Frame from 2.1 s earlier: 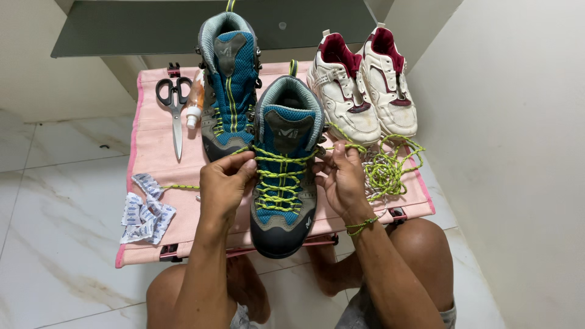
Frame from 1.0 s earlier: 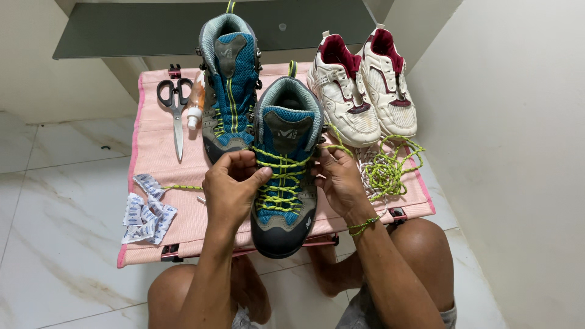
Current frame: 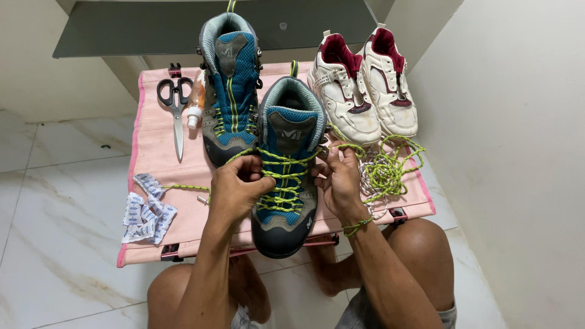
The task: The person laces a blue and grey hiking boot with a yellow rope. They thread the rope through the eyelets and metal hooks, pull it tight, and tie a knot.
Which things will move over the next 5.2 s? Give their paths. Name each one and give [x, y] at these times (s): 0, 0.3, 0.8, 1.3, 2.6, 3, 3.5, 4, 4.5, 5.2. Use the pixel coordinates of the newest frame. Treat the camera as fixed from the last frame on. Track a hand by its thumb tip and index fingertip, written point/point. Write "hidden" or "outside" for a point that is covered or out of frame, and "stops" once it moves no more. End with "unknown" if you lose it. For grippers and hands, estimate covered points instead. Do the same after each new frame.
blue and grey hiking boot: [287, 169] [287, 169] [285, 166] [282, 166] [289, 163] [288, 161] [289, 166] [302, 172] [306, 166] [303, 164]
yellow rope lace: [284, 168] [285, 167] [274, 166] [267, 168] [273, 161] [263, 153] [278, 165] [299, 177] [308, 173] [295, 169]
left hand: [274, 182]/[262, 168] [270, 180]/[258, 159] [256, 167]/[256, 153] [264, 171]/[260, 165] [263, 163]/[268, 165] [259, 163]/[264, 157] [270, 164]/[270, 158] [282, 177]/[279, 172] [287, 174]/[287, 172] [293, 173]/[289, 169]
right hand: [333, 146]/[332, 148] [333, 147]/[333, 147] [278, 171]/[287, 160] [275, 166]/[273, 164] [267, 170]/[280, 166] [261, 166]/[274, 170] [282, 157]/[290, 158] [319, 160]/[332, 143] [329, 151]/[340, 126] [308, 176]/[305, 174]

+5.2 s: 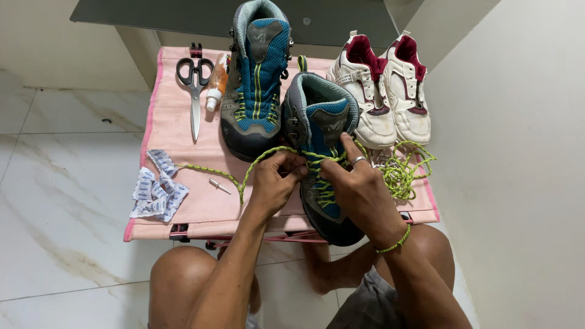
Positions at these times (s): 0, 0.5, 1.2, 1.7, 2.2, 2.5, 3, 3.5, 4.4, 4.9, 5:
blue and grey hiking boot: [323, 157] [322, 155] [324, 155] [323, 156] [325, 155] [327, 155] [325, 155] [327, 156] [323, 155] [332, 148] [326, 147]
yellow rope lace: [314, 162] [311, 156] [315, 158] [316, 159] [317, 159] [320, 159] [318, 160] [322, 161] [322, 160] [359, 165] [362, 161]
left hand: [310, 166]/[306, 161] [309, 163]/[308, 161] [312, 164]/[311, 161] [312, 165]/[314, 159] [315, 164]/[314, 158] [316, 164]/[316, 158] [312, 165]/[311, 165] [316, 165]/[316, 162] [318, 163]/[304, 150] [350, 178]/[306, 143] [353, 189]/[311, 155]
right hand: [327, 169]/[324, 167] [320, 172]/[324, 173] [325, 171]/[323, 160] [324, 167]/[328, 165] [321, 170]/[332, 171] [329, 168]/[333, 172] [313, 173]/[332, 176] [326, 163]/[338, 178] [330, 152]/[334, 158] [383, 150]/[380, 163] [389, 147]/[384, 159]

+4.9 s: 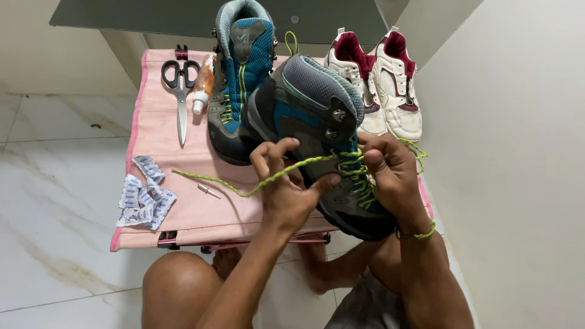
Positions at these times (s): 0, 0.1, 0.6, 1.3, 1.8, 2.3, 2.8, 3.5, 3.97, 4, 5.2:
blue and grey hiking boot: [322, 148] [315, 147] [283, 177] [278, 175] [279, 170] [274, 173] [274, 176] [272, 180] [278, 177] [278, 176] [311, 122]
yellow rope lace: [349, 164] [352, 161] [325, 168] [305, 147] [303, 150] [300, 152] [299, 151] [295, 157] [296, 151] [295, 151] [347, 152]
left hand: [340, 178]/[295, 143] [344, 189]/[299, 156] [327, 189]/[310, 194] [295, 147]/[291, 140] [295, 143]/[317, 134] [301, 151]/[306, 144] [299, 154]/[296, 144] [293, 150]/[285, 148] [298, 152]/[293, 140] [298, 152]/[295, 138] [353, 147]/[317, 104]
right hand: [373, 149]/[370, 162] [379, 146]/[375, 157] [331, 148]/[320, 152] [315, 161]/[318, 155] [315, 149]/[313, 143] [312, 148]/[318, 151] [307, 155]/[308, 150] [306, 152]/[307, 152] [310, 152]/[311, 149] [311, 152]/[311, 150] [345, 180]/[350, 166]

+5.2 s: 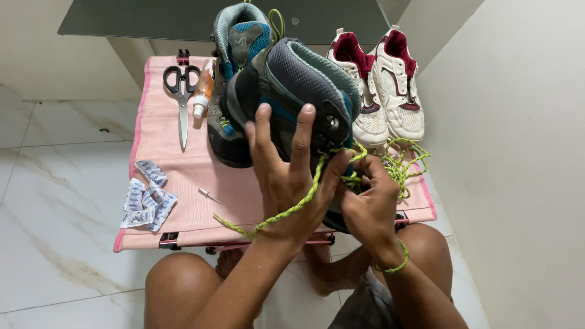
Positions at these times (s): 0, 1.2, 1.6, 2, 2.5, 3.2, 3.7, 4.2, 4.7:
blue and grey hiking boot: [306, 128] [307, 155] [297, 161] [300, 162] stops
yellow rope lace: [343, 157] [309, 164] [287, 166] [295, 164] stops
left hand: [347, 152]/[309, 110] [299, 147]/[286, 108] [280, 133]/[261, 105] [267, 140]/[265, 137] [258, 135]/[267, 146] [268, 134]/[264, 138] [261, 134]/[261, 135] [271, 139]/[260, 133] [318, 188]/[268, 143]
right hand: [344, 184]/[348, 170] [295, 178]/[308, 179] [292, 172]/[295, 162] [337, 147]/[338, 136] [328, 144]/[330, 140] [329, 134]/[330, 131] [330, 135]/[338, 134] [303, 171]/[308, 173] [323, 161]/[322, 164]

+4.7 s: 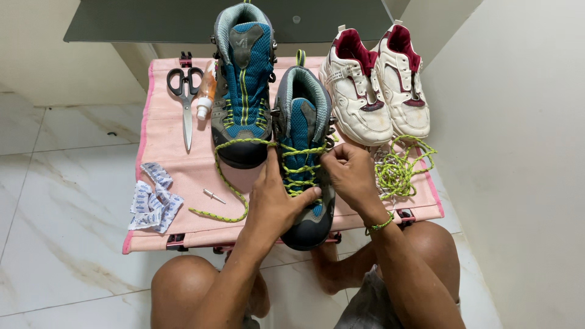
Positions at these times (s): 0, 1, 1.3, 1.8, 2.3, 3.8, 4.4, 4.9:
blue and grey hiking boot: [303, 159] [303, 156] [300, 155] [294, 158] [287, 157] [297, 171] [289, 173] [295, 173]
yellow rope lace: [300, 162] [299, 161] [297, 158] [282, 158] [282, 151] [279, 167] [284, 170] [285, 172]
left hand: [320, 186]/[268, 142] [307, 189]/[274, 128] [285, 181]/[279, 127] [271, 189]/[259, 134] [305, 191]/[298, 167] [276, 189]/[274, 182] [287, 197]/[285, 176] [283, 192]/[297, 193]
right hand: [325, 158]/[323, 161] [322, 157]/[328, 166] [329, 170]/[332, 179] [322, 166]/[343, 136] [316, 160]/[317, 134] [285, 196]/[292, 202] [306, 187]/[302, 178] [326, 186]/[323, 171]

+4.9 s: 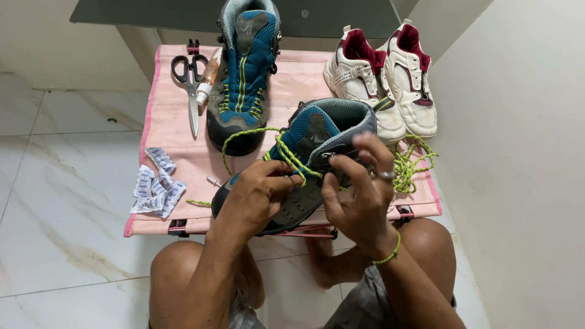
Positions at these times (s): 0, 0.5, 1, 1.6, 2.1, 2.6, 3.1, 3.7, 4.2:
blue and grey hiking boot: [302, 163] [302, 163] [304, 162] [304, 162] [302, 161] [296, 176] stops
left hand: [289, 182]/[302, 183] [291, 182]/[300, 175] [299, 184]/[297, 179] [293, 175]/[299, 174] [291, 180]/[291, 168] [292, 162]/[290, 153] [287, 161]/[288, 143] [286, 164]/[285, 149] [295, 165]/[292, 161]
right hand: [332, 176]/[332, 161] [315, 183]/[326, 185] [313, 179]/[328, 186] [309, 183]/[319, 189] [309, 179]/[316, 181] [310, 153]/[298, 153] [294, 165]/[293, 158] [302, 166]/[305, 160] [298, 162]/[309, 160]

